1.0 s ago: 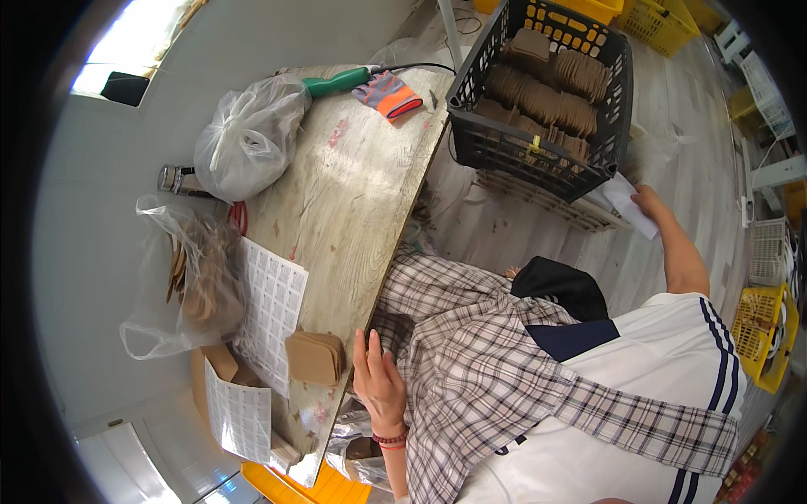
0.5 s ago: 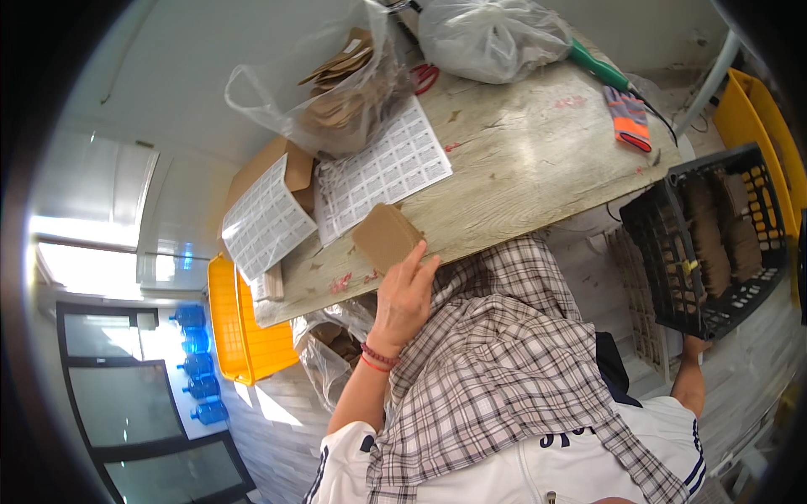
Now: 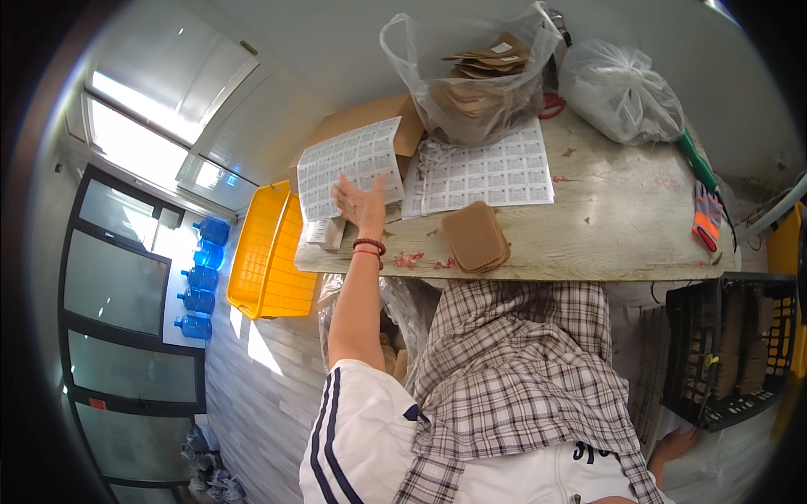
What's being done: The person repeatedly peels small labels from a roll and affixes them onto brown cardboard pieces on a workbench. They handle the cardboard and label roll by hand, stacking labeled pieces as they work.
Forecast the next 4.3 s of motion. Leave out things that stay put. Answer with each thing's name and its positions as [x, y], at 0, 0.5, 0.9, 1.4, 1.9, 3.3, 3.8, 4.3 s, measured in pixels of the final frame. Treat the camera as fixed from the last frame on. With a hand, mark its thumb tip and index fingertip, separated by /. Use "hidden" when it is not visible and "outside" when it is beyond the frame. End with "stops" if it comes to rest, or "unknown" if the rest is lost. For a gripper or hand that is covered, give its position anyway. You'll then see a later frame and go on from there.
printed label sheet: [349, 164] [357, 182] [369, 176] [314, 205] [449, 290] [419, 333] stops
left hand: [377, 180]/[339, 177] [316, 197]/[295, 200] [308, 191]/[304, 189] [268, 252]/[253, 245] [372, 345]/[369, 334] [484, 310]/[484, 310] [484, 308]/[483, 308] [482, 305]/[483, 304]
right hand: [685, 429]/[697, 426] [655, 432]/[657, 429] [648, 409]/[650, 403] [558, 244]/[557, 224] [546, 258]/[544, 241] [524, 309]/[520, 299] [522, 308]/[518, 300] [520, 302]/[518, 302]

